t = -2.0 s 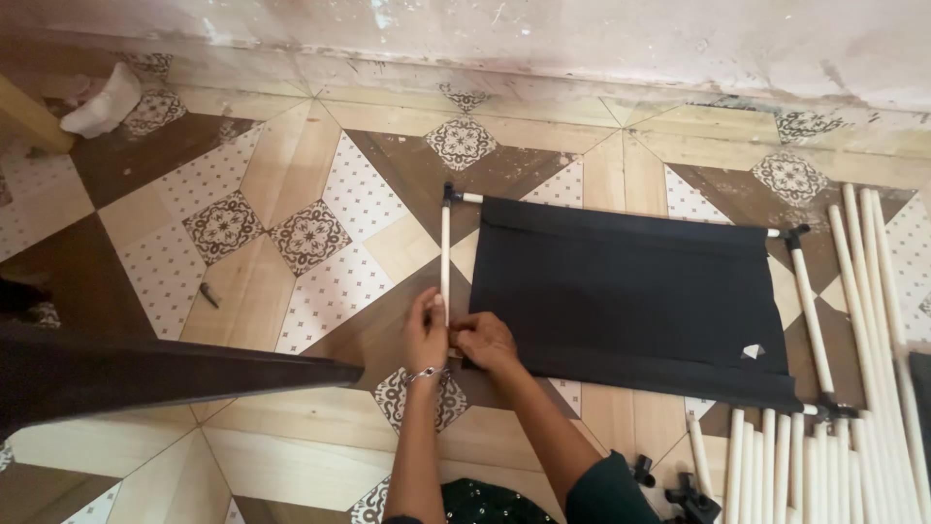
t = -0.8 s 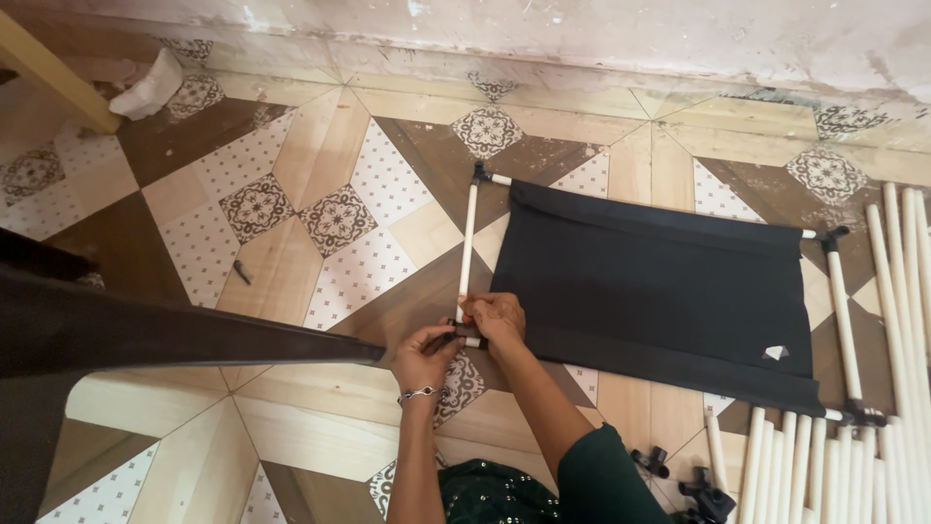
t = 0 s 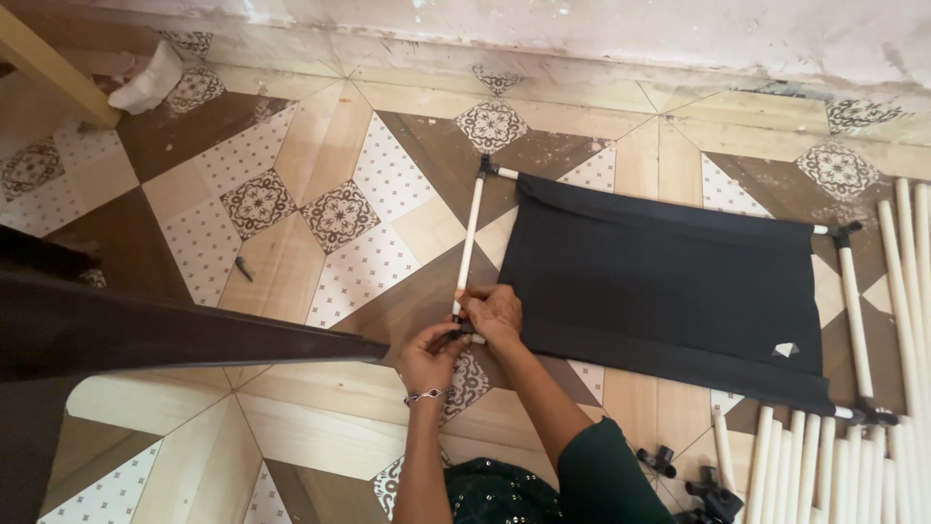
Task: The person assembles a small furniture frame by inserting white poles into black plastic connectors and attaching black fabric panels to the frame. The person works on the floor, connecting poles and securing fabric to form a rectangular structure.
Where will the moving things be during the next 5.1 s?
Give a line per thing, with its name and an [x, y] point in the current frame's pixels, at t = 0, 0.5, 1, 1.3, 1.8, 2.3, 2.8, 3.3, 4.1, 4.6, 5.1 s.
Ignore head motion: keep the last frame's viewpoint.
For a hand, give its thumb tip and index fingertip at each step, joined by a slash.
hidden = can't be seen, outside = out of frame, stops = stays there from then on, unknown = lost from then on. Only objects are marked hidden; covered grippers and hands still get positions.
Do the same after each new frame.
black fabric panel on pole frame: [663, 291] [660, 294] [658, 290] [659, 289] [665, 291] [678, 275] [662, 280] [659, 293] [662, 278] [657, 286] [662, 296]
white crossbar pole: [468, 246] [468, 243] [468, 238] [470, 236] [478, 236] [482, 232] [477, 236] [472, 250] [471, 245] [464, 254] [464, 254]
left hand: [466, 341]/[459, 327] [461, 335]/[454, 322] [460, 328]/[451, 317] [461, 328]/[452, 317] [464, 247]/[450, 240] [484, 214]/[482, 203] [482, 216]/[479, 208] [469, 336]/[451, 325] [467, 333]/[456, 329] [464, 328]/[436, 320] [573, 373]/[575, 359]
right hand: [460, 292]/[467, 294] [458, 295]/[466, 294] [455, 299]/[465, 297] [452, 294]/[462, 301] [516, 199]/[520, 181] [490, 156]/[494, 155] [485, 187]/[491, 157] [504, 355]/[497, 333] [459, 266]/[474, 288] [554, 357]/[558, 350] [703, 449]/[705, 419]

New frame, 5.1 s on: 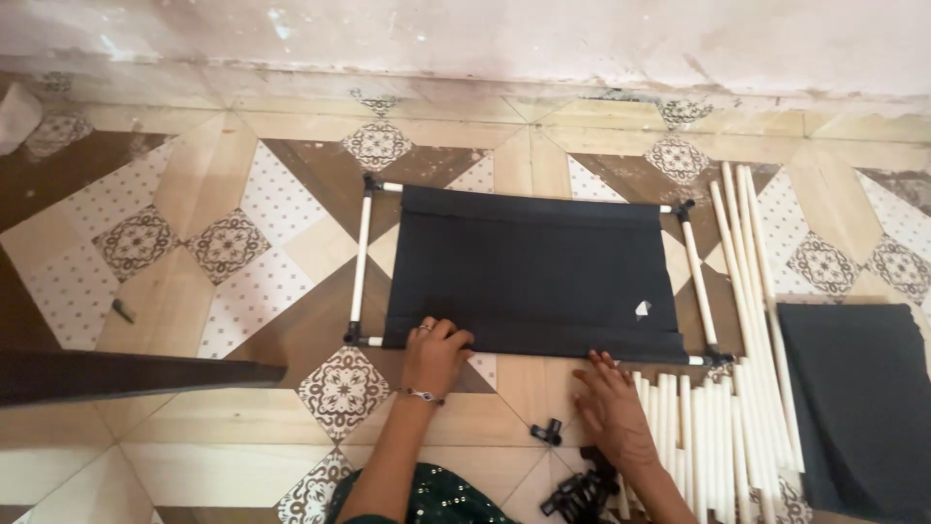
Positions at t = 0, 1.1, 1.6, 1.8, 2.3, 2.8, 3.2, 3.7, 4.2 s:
short white pole: [627, 419] [627, 419] [635, 428] [588, 431] [561, 413] [575, 439] [576, 436] [581, 428] [547, 419]
black plastic connector: hidden [594, 409] [594, 409] [594, 409] [594, 409] [628, 414] [627, 409] [635, 412] [601, 401]
left hand: [471, 354]/[470, 341] [594, 451]/[578, 449] [595, 438]/[589, 440] [613, 448]/[614, 436] [565, 422]/[555, 405] [568, 458]/[569, 431] [572, 451]/[571, 425] [566, 440]/[576, 417] [539, 423]/[543, 408]
right hand: [584, 398]/[582, 372] [605, 474]/[631, 472] [622, 462]/[636, 474] [620, 463]/[617, 472] [592, 436]/[608, 403] [609, 433]/[616, 402] [620, 428]/[625, 398] [635, 422]/[634, 400] [610, 433]/[631, 438]

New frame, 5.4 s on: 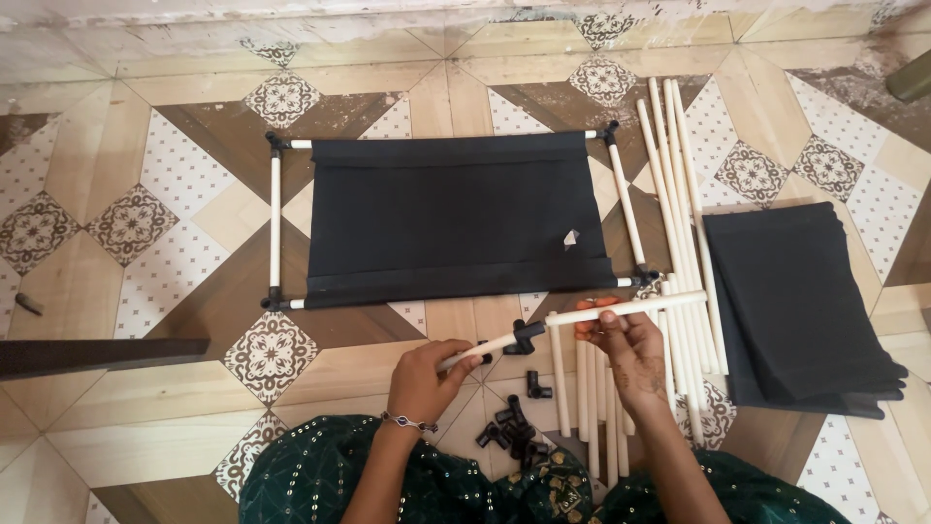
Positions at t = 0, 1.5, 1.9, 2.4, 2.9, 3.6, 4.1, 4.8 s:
short white pole: [468, 355] [713, 262] [710, 264] [693, 265] [692, 262] [694, 258] [696, 261] [675, 260]
black plastic connector: [527, 332] [766, 251] [758, 248] [726, 246] [725, 235] [721, 236] [732, 229] [713, 225]
short white pole: [627, 307] outside outside [853, 199] [840, 177] [837, 181] [842, 172] [825, 168]
short white pole: hidden hidden hidden hidden hidden hidden [558, 395] [557, 366]
left hand: [482, 359]/[470, 351] [621, 306]/[622, 279] [616, 310]/[620, 280] [618, 313]/[620, 280] [621, 314]/[622, 279] [621, 312]/[619, 278] [614, 304]/[612, 273] [476, 356]/[475, 353]
right hand: [602, 312]/[592, 306] [715, 261]/[718, 256] [709, 261]/[712, 256] [677, 268]/[680, 258] [681, 276]/[672, 261] [679, 276]/[670, 260] [672, 279]/[683, 266] [553, 370]/[563, 349]

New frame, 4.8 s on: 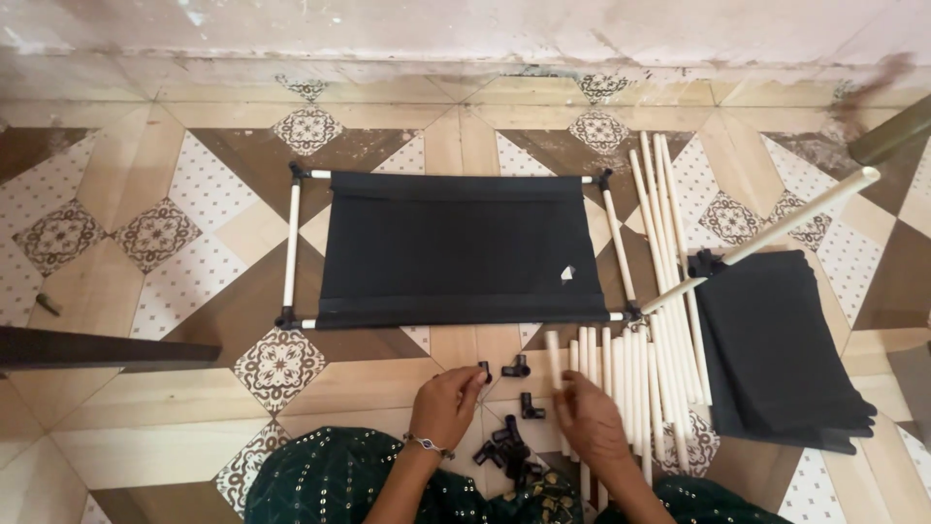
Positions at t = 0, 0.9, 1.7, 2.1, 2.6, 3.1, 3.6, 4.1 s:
short white pole: [557, 386] [496, 393] [484, 412] [484, 412] [506, 399] [451, 357] [505, 346] [583, 340]
short white pole: [575, 393] [511, 402] [500, 415] [495, 414] [523, 394] [539, 353] hidden hidden
black plastic connector: [516, 368] hidden [546, 352] [547, 354] [551, 352] [569, 351] [558, 361] hidden
left hand: [482, 371]/[481, 369] [483, 365]/[507, 374] [516, 397]/[524, 410] [515, 398]/[519, 411] [528, 402]/[527, 413] [464, 344]/[481, 356] [539, 332]/[522, 373] [611, 325]/[585, 369]
right hand: [554, 389]/[563, 370] [518, 387]/[525, 378] [549, 362]/[546, 347] [547, 364]/[543, 347] [546, 359]/[542, 344] [568, 340]/[562, 328] [562, 356]/[568, 326] [545, 374]/[572, 341]

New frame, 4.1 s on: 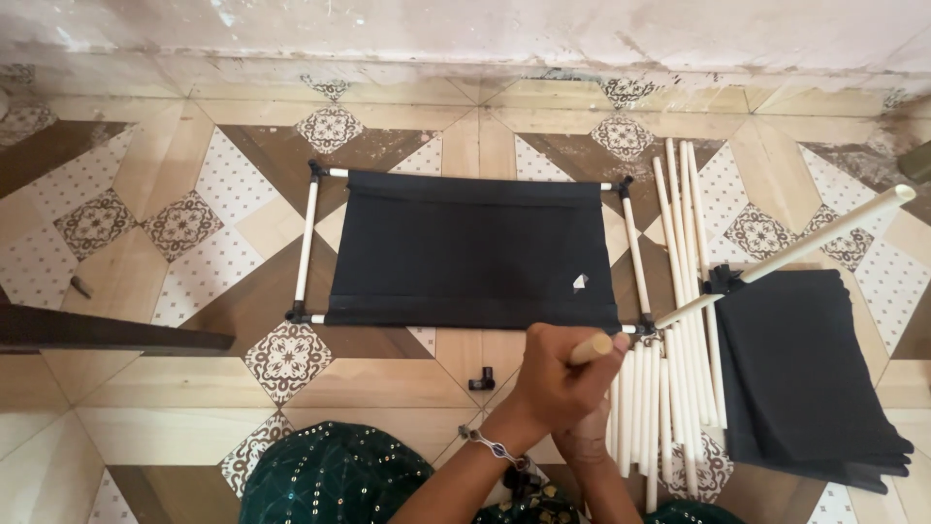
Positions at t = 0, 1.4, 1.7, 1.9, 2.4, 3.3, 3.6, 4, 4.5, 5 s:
short white pole: [586, 352] [435, 290] [283, 251] [177, 264] [199, 272] [253, 268] [265, 238] [270, 219] [264, 217] [271, 208]
short white pole: hidden [470, 393] [389, 330] [298, 291] [270, 287] [284, 297] [284, 292] [283, 287] stops
black plastic connector: hidden [463, 363] [359, 296] [263, 270] [243, 270] [276, 284] [281, 274] [282, 264] stops
left hand: [615, 338]/[587, 382] [464, 382]/[476, 355] [403, 331]/[404, 318] [312, 289]/[315, 282] [277, 281]/[277, 275] [291, 292]/[290, 292] [291, 291]/[290, 279] [291, 285]/[288, 278] [299, 283]/[294, 280] [299, 288]/[296, 276]
right hand: [551, 384]/[580, 352] [469, 415]/[467, 397] [413, 343]/[404, 343] [367, 317]/[366, 290] [364, 328]/[356, 296] stops

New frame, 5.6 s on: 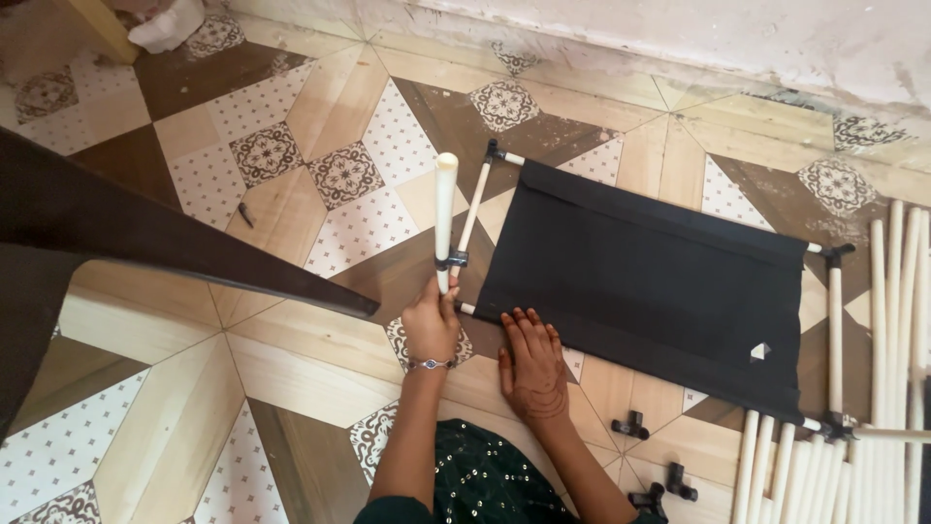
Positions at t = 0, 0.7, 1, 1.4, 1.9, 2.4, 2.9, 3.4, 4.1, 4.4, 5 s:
short white pole: [444, 207] [445, 205] [445, 201] [431, 211] [418, 211] [390, 228] stops
short white pole: hidden hidden hidden hidden [745, 504] [745, 504] [730, 494] [703, 478] [708, 482] [705, 482] [720, 509]
left hand: [449, 287]/[451, 277] [480, 268]/[464, 283] [456, 257]/[456, 288] [454, 259]/[458, 287] [460, 258]/[456, 291] [607, 422]/[577, 366] outside outside outside outside outside
right hand: [507, 349]/[508, 313] [507, 349]/[509, 314] [508, 348]/[509, 312] [507, 349]/[509, 313] [512, 357]/[510, 318] outside outside outside outside outside outside

